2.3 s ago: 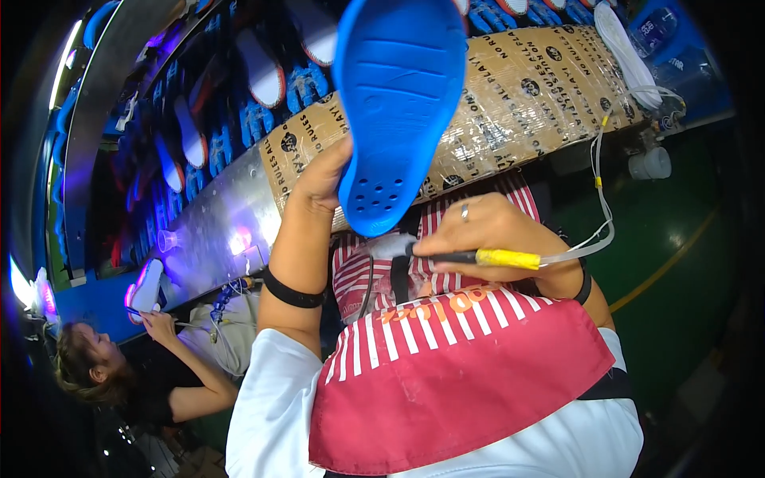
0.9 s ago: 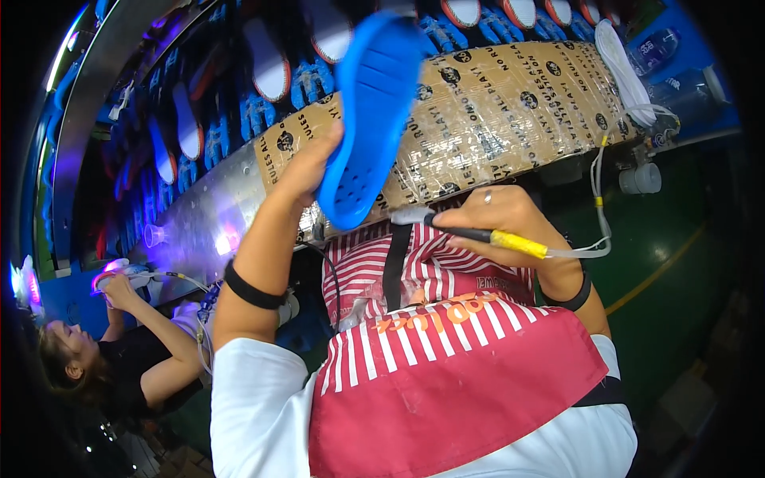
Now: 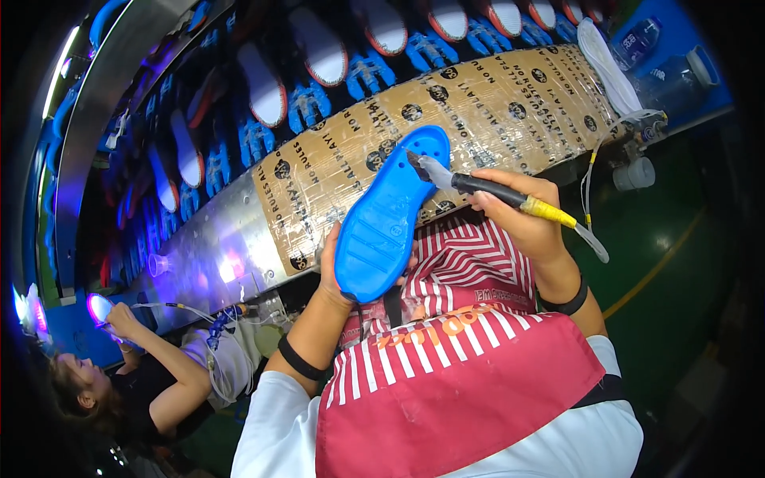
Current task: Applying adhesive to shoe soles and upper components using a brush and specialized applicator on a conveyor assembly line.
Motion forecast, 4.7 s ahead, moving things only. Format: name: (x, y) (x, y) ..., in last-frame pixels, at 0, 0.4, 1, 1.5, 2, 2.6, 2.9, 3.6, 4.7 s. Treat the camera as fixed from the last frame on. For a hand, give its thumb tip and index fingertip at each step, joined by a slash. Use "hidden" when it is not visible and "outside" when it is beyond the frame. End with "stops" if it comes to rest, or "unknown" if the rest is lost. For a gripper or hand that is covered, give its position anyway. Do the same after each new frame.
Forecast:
glue brush with yellow-taped handle: (490, 189) (480, 166) (416, 195) (397, 265) (428, 245) (425, 251) (439, 266) (424, 286) (448, 217)
blue shoe sole with orange trim: (390, 215) (405, 159) (392, 148) (368, 130) (329, 125) (328, 126) (356, 131) (414, 205) (418, 194)
left hand: (331, 217)/(399, 219) (346, 190)/(410, 162) (333, 197)/(381, 159) (324, 189)/(389, 143) (289, 184)/(358, 128) (276, 193)/(343, 127) (275, 184)/(327, 135) (363, 171)/(389, 184) (356, 195)/(389, 192)
right hand: (478, 198)/(473, 174) (453, 164)/(461, 133) (412, 192)/(408, 160) (394, 259)/(378, 232) (410, 256)/(403, 226) (414, 259)/(402, 237) (426, 284)/(406, 264) (423, 291)/(402, 283) (437, 222)/(434, 208)

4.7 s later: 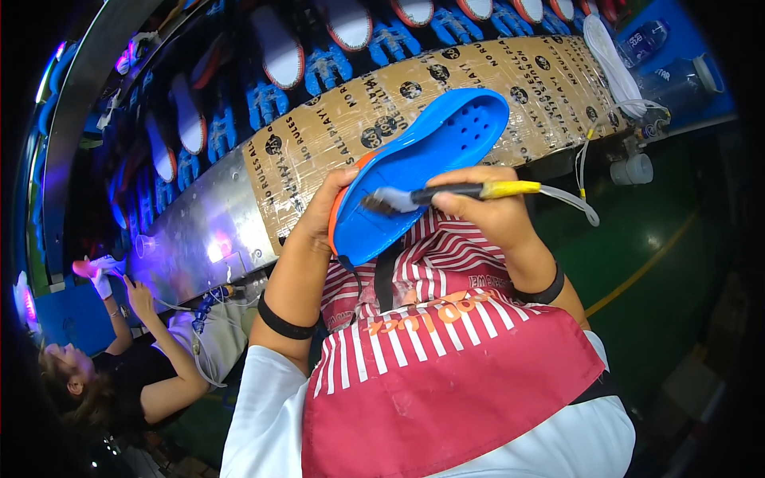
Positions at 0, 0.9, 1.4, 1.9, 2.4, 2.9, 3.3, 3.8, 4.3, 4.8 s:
glue brush with yellow-taped handle: (452, 192) (604, 143) (686, 172) (701, 202) (692, 200) (665, 191) (658, 164) (683, 127) (565, 152) (563, 150)
blue shoe sole with orange trim: (416, 170) (355, 75) hidden hidden hidden hidden hidden hidden hidden hidden
blue shoe sole with orange trim: hidden hidden hidden hidden hidden hidden hidden (371, 46) (430, 107) (378, 86)
left hand: (350, 167)/(385, 166) (320, 106)/(232, 67) unknown
right hand: (440, 198)/(436, 183) (593, 148)/(592, 124) (683, 175)/(681, 157) (698, 198)/(697, 183) (690, 197)/(686, 183) (664, 191)/(655, 170) (657, 164)/(644, 139) (678, 128)/(664, 99) (535, 142)/(545, 72) (524, 150)/(537, 92)

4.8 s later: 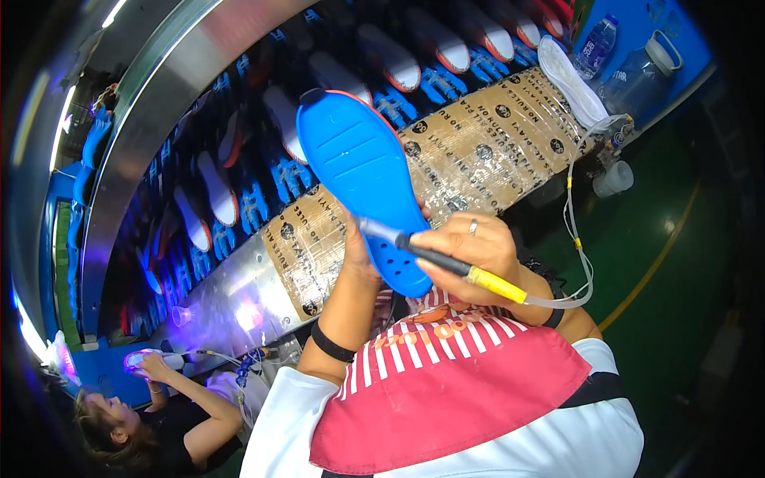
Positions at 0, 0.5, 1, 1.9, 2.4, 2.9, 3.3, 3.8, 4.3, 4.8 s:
glue brush with yellow-taped handle: (442, 259) (419, 279) (417, 286) (413, 293) (435, 249) (442, 222) (407, 202) (377, 225) (375, 250) (385, 275)
blue shoe sole with orange trim: (365, 189) (334, 186) (379, 175) (395, 242) (304, 178) (358, 238) (376, 207) (360, 193) (340, 177) (314, 172)
left hand: (333, 206)/(406, 185) (321, 218)/(371, 177) (334, 182)/(372, 173) (380, 226)/(383, 237) (267, 204)/(296, 175) (316, 255)/(363, 237) (326, 231)/(380, 207) (324, 228)/(360, 197) (308, 217)/(357, 180) (280, 219)/(329, 172)
right hand: (426, 261)/(420, 240) (409, 287)/(398, 265) (409, 299)/(395, 286) (413, 294)/(395, 291) (428, 263)/(418, 245) (437, 234)/(431, 214) (389, 206)/(387, 187) (365, 227)/(357, 207) (366, 250)/(358, 232) (378, 287)/(363, 267)

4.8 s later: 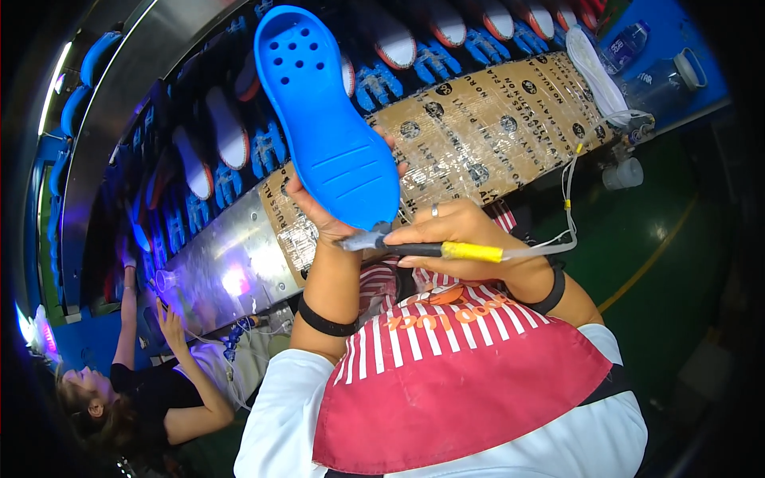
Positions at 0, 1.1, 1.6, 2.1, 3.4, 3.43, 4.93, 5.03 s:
glue brush with yellow-taped handle: (421, 249) (414, 262) (421, 265) (432, 227) (626, 175) (630, 177) (639, 223) (631, 223)
blue shoe sole with orange trim: (325, 122) (430, 160) (410, 196) (410, 188) outside outside hidden hidden
left hand: (288, 170)/(354, 117) (352, 151)/(394, 154) (367, 169)/(389, 182) (365, 174)/(392, 173) outside unknown
right hand: (410, 262)/(394, 237) (407, 268)/(395, 255) (421, 267)/(403, 258) (419, 241)/(414, 222) (619, 180)/(615, 159) (624, 182)/(620, 162) (635, 222)/(630, 207) (627, 222)/(621, 206)

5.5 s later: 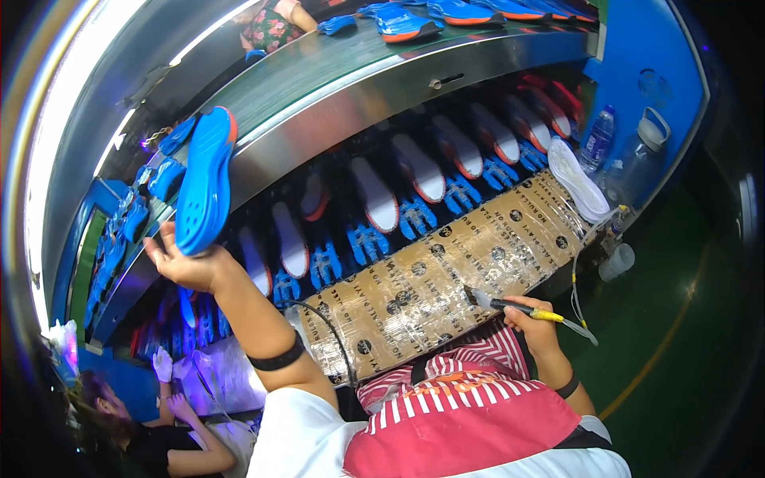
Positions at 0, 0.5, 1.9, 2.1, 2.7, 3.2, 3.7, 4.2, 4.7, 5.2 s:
glue brush with yellow-taped handle: (514, 306) (514, 300) (444, 290) (432, 308) (439, 319) (427, 329) (425, 348) (405, 347) (423, 348) (439, 320)
blue shoe sole with orange trim: (206, 182) (311, 220) (425, 279) (421, 276) (391, 269) (373, 266) (412, 270) (416, 309) (403, 321) (369, 276)
left hand: (156, 247)/(152, 223) (289, 260)/(333, 222) (413, 301)/(437, 290) (410, 297)/(435, 288) (378, 287)/(419, 271) (361, 290)/(399, 266) (382, 285)/(400, 279) (400, 298)/(412, 299) (389, 311)/(398, 311) (365, 289)/(379, 284)
right hand: (508, 311)/(504, 300) (506, 304)/(501, 291) (441, 286)/(441, 271) (427, 308)/(427, 294) (427, 326)/(424, 308) (419, 332)/(412, 318) (421, 357)/(411, 348) (403, 351)/(394, 344) (421, 351)/(408, 346) (432, 330)/(426, 317)

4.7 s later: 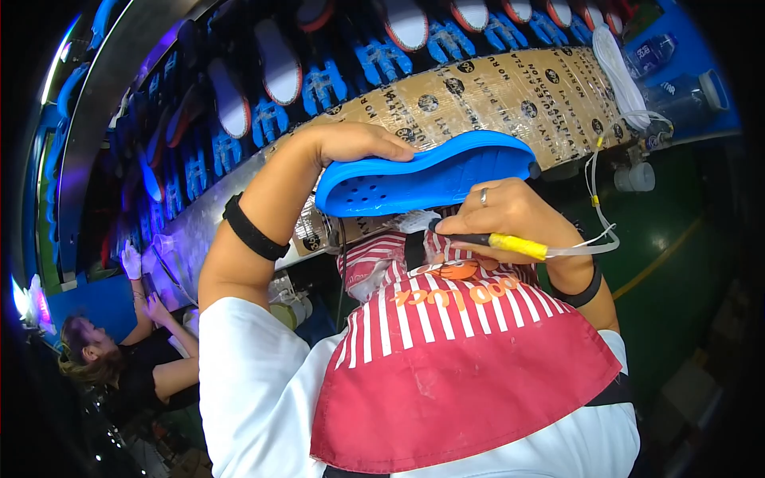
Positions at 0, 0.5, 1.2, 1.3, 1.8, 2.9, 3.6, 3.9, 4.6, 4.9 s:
glue brush with yellow-taped handle: (472, 237) (510, 192) (521, 157) (517, 136) (440, 167) (448, 205) (472, 191) (476, 218) (457, 232) (460, 232)
blue shoe sole with orange trim: (426, 177) (373, 100) (411, 133) (425, 120) (404, 105) (353, 60) (394, 53) (427, 67) (443, 144) (430, 141)
left hand: (408, 158)/(416, 159) (365, 119)/(388, 114) (363, 149)/(425, 138) (369, 139)/(436, 124) (363, 144)/(411, 119) (306, 112)/(382, 65) (315, 81)/(397, 53) (334, 96)/(391, 70) (392, 102)/(419, 118) (379, 105)/(405, 122)
right hand: (467, 240)/(447, 230) (494, 207)/(488, 182) (503, 162)/(497, 140) (491, 134)/(492, 111) (427, 165)/(421, 133) (429, 221)/(420, 191) (457, 196)/(451, 172) (460, 228)/(447, 209) (457, 236)/(439, 220) (445, 242)/(434, 220)

